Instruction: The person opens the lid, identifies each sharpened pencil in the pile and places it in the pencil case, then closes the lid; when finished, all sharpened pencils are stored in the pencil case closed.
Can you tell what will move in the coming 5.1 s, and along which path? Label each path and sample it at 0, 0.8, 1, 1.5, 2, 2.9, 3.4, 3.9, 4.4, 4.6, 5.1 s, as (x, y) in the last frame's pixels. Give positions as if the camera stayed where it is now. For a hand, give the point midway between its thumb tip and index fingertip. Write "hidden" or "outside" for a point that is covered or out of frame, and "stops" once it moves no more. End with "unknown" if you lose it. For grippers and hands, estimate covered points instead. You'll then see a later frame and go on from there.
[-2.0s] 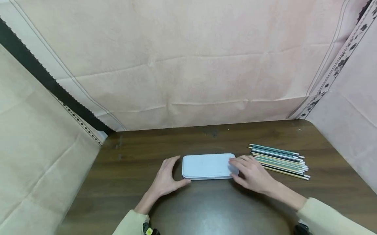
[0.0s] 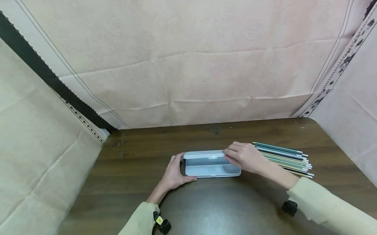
light blue pencil case: (212, 164) (212, 154) stops
yellow pencil: hidden hidden hidden hidden hidden hidden (278, 162) (277, 163) (276, 163) (276, 163) (267, 160)
right hand: (221, 155) (232, 132) (232, 132) (236, 132) (274, 152) (294, 168) (293, 169) (293, 168) (292, 169) (292, 168) (281, 165)

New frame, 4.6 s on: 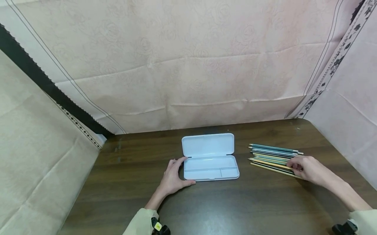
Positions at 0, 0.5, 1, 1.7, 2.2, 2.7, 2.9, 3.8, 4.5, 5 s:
yellow pencil: (273, 164) (265, 161) (244, 162) (222, 164) (214, 165) (211, 167) (211, 167) (210, 162) stops
right hand: (289, 168) (278, 165) (256, 164) (232, 165) (225, 166) (222, 168) (222, 168) (276, 160) (290, 165) (290, 166)

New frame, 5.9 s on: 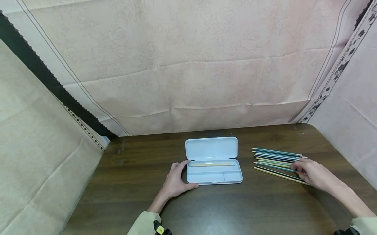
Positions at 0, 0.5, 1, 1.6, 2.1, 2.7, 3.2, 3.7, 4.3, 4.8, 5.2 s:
teal pencil: (279, 168) (274, 166) (264, 166) (245, 166) (231, 166) (219, 168) (213, 170) stops
right hand: (294, 171) (289, 170) (278, 170) (257, 169) (244, 169) (231, 169) (227, 170) (226, 170) (262, 165) (287, 168) (293, 169)

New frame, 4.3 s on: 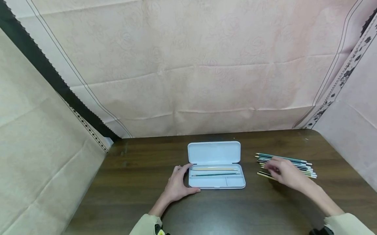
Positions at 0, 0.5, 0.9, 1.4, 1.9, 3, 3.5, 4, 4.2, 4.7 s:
yellow pencil: hidden (287, 172) (287, 172) (287, 173) (287, 173) (278, 174) (264, 171) (253, 171) (247, 171) (236, 171)
right hand: (265, 170) (291, 174) (297, 175) (300, 176) (299, 178) (290, 177) (275, 174) (262, 174) (257, 174) (246, 173)

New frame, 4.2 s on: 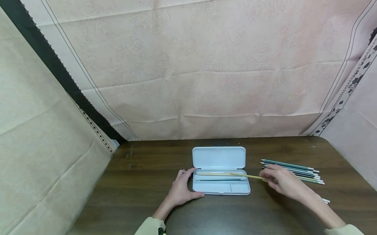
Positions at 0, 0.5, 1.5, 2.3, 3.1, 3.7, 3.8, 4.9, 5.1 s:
yellow pencil: (252, 177) (240, 176) (224, 177) (220, 177) stops
right hand: (262, 180) (251, 179) (235, 178) (232, 177) (290, 178) (305, 183) stops

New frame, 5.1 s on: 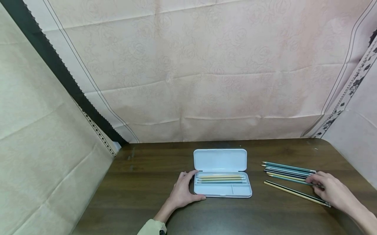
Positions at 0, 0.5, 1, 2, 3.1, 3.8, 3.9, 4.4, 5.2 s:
teal pencil: (295, 181) (293, 181) (294, 182) (280, 180) (250, 179) (231, 178) (229, 178) (223, 179) (221, 179)
right hand: (309, 187) (309, 187) (308, 188) (293, 184) (261, 181) (243, 180) (242, 180) (235, 180) (231, 180)

